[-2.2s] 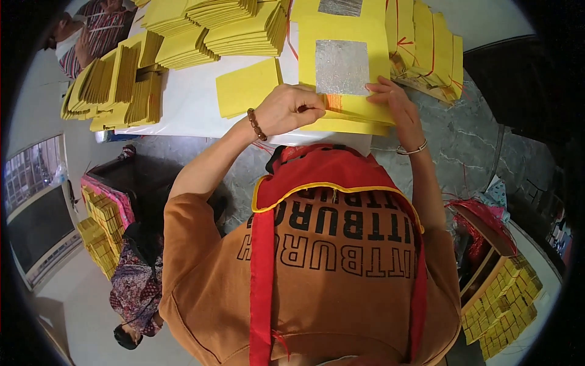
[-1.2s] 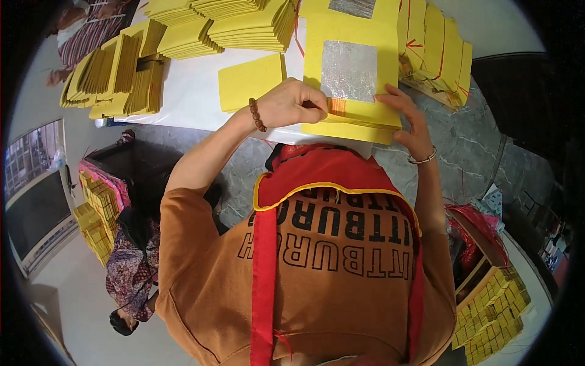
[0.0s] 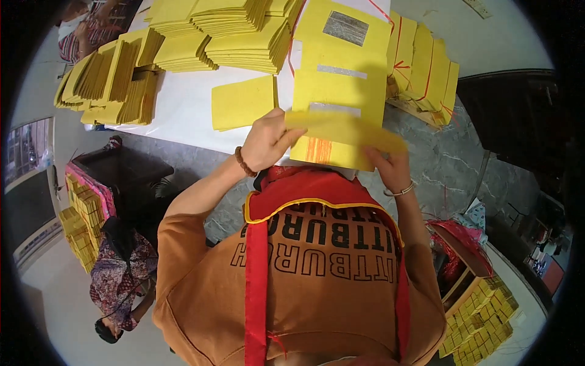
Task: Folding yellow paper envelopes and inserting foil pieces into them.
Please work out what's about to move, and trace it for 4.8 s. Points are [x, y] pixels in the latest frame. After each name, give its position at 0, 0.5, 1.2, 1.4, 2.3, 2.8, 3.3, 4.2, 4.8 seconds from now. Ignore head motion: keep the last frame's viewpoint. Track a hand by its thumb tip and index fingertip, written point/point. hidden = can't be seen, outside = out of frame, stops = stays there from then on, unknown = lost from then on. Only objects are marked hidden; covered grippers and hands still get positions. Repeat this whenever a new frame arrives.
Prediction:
yellow paper sheets with silver foil: [340, 124] [340, 104] [348, 109] [347, 110] [273, 96] [244, 103] [231, 101] stops
yellow paper sheets with silver foil: hidden hidden hidden hidden [345, 99] [345, 99] [329, 99] [324, 93] [327, 91]
left hand: [300, 137]/[303, 127] [306, 112]/[302, 94] [349, 133]/[362, 107] [346, 134]/[359, 106] [260, 114]/[270, 89] [249, 125]/[250, 99] [286, 147]/[297, 124] [291, 128]/[292, 126] [295, 134]/[300, 123]
right hand: [364, 150]/[364, 140] [366, 124]/[380, 101] [371, 124]/[383, 104] [361, 144]/[378, 121] [402, 143]/[400, 118] [364, 144]/[363, 127] [344, 137]/[343, 125] [364, 118]/[346, 119] [347, 131]/[348, 119]

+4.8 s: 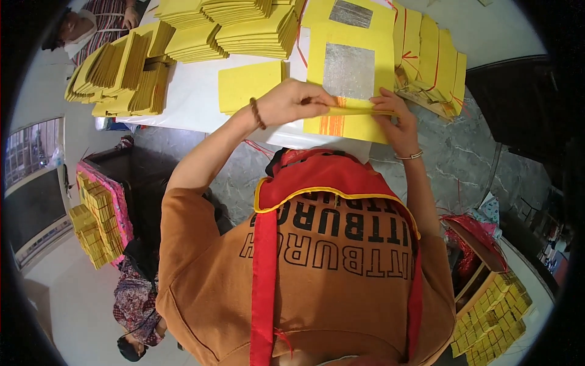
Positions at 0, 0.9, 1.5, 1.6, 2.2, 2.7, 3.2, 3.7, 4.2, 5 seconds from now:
yellow paper sheets with silver foil: [350, 78] [367, 97] [360, 95] [360, 96] [362, 95] [360, 95] [358, 94] [262, 88] [260, 88] [254, 84]
left hand: [324, 117]/[327, 106] [324, 116]/[319, 113] [331, 102]/[327, 88] [330, 102]/[325, 89] [367, 105]/[370, 76] [364, 117]/[370, 86] [356, 111]/[372, 89] [259, 106]/[275, 84] [259, 116]/[275, 84] [333, 126]/[333, 119]
right hand: [374, 116]/[375, 103] [384, 134]/[382, 121] [390, 111]/[391, 94] [390, 112]/[390, 96] [387, 111]/[389, 95] [364, 146]/[372, 122] [418, 126]/[414, 104] [404, 121]/[398, 108] [375, 129]/[373, 117] [390, 112]/[378, 111]

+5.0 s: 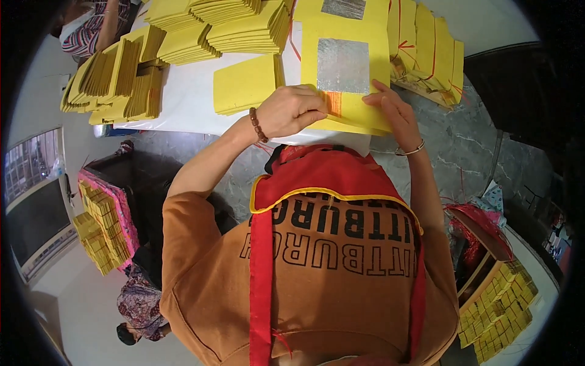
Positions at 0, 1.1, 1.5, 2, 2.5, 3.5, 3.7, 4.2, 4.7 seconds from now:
yellow paper sheets with silver foil: [345, 78] [346, 80] [353, 99] [350, 72] [346, 72] [348, 75] [349, 74] [242, 81] [248, 83]
left hand: [322, 118]/[323, 111] [304, 93]/[325, 80] [308, 105]/[316, 97] [319, 78]/[314, 84] [315, 77]/[312, 74] [352, 109]/[358, 75] [354, 105]/[363, 75] [238, 92]/[246, 71] [253, 107]/[258, 79]
right hand: [381, 101]/[369, 101] [378, 114]/[375, 97] [376, 128]/[374, 110] [377, 96]/[382, 77] [375, 92]/[379, 75] [355, 123]/[363, 94] [386, 109]/[383, 88] [401, 98]/[395, 81] [378, 105]/[374, 93]

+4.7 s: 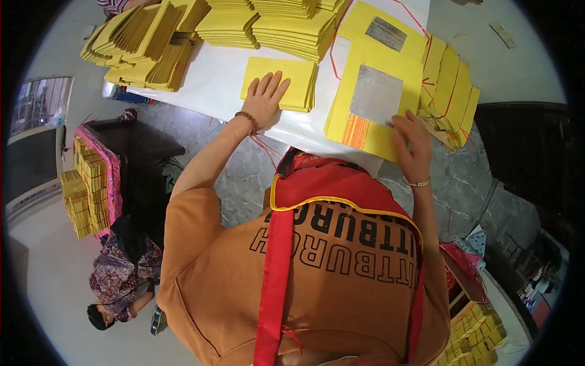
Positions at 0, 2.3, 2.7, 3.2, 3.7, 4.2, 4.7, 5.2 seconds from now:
yellow paper sheets with silver foil: [375, 102] [377, 112] [379, 104] [374, 102] [377, 103] [376, 104] [377, 102] [275, 80]
left hand: [275, 106]/[287, 80] [334, 118]/[355, 112] [345, 104]/[333, 109] [348, 100]/[344, 103] [379, 125]/[387, 98] [371, 130]/[385, 104] [368, 119]/[390, 99] [270, 100]/[284, 81]
right hand: [398, 133]/[397, 121] [403, 145]/[402, 136] [399, 130]/[401, 119] [399, 119]/[409, 104] [398, 119]/[409, 106] [366, 152]/[379, 129] [452, 139]/[439, 115] [427, 134]/[423, 117]

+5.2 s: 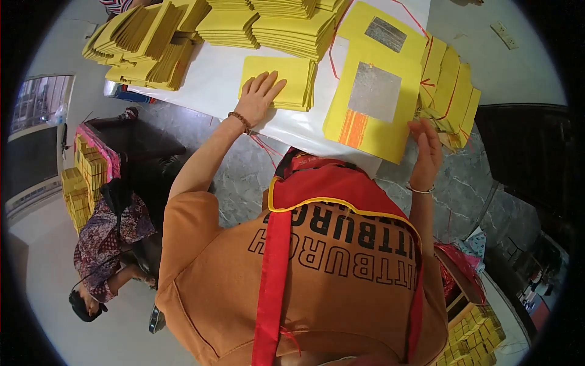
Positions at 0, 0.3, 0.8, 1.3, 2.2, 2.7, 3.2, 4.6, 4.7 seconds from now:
left hand: [270, 100]/[284, 80] [267, 100]/[283, 79] [340, 137]/[359, 124] [347, 127]/[348, 124] [332, 110]/[352, 103] [347, 100]/[339, 105] [347, 89]/[343, 91] [375, 127]/[388, 103] [373, 127]/[387, 102]
right hand: [425, 134]/[421, 118] [392, 138]/[395, 124] [390, 134]/[389, 126] [415, 127]/[392, 127] [399, 140]/[403, 125] [397, 124]/[405, 107] [397, 114]/[403, 100] [372, 145]/[382, 122] [377, 145]/[388, 120]

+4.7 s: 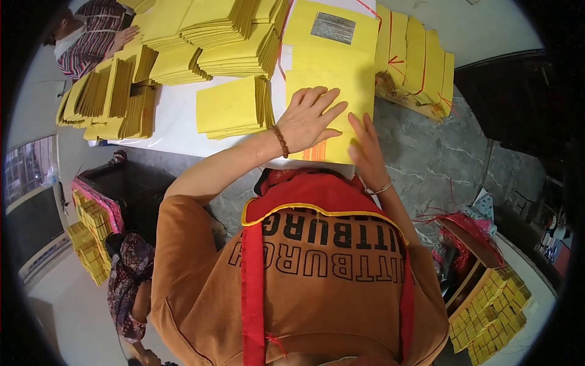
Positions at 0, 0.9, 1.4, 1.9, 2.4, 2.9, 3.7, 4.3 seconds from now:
yellow paper sheets with silver foil: [331, 102] [235, 105] [233, 107] stops
left hand: [336, 131]/[344, 103] [234, 123]/[246, 105] [233, 133]/[246, 104] [312, 158]/[323, 138] [310, 137]/[311, 135] [309, 135]/[314, 128] [298, 120]/[292, 124] [300, 111]/[295, 106]
right hand: [344, 148]/[350, 120] [355, 143]/[354, 120] [351, 140]/[349, 123] [354, 134]/[348, 121] [374, 119]/[353, 113] [355, 135]/[356, 120] [364, 140]/[364, 125] [360, 114]/[366, 97]

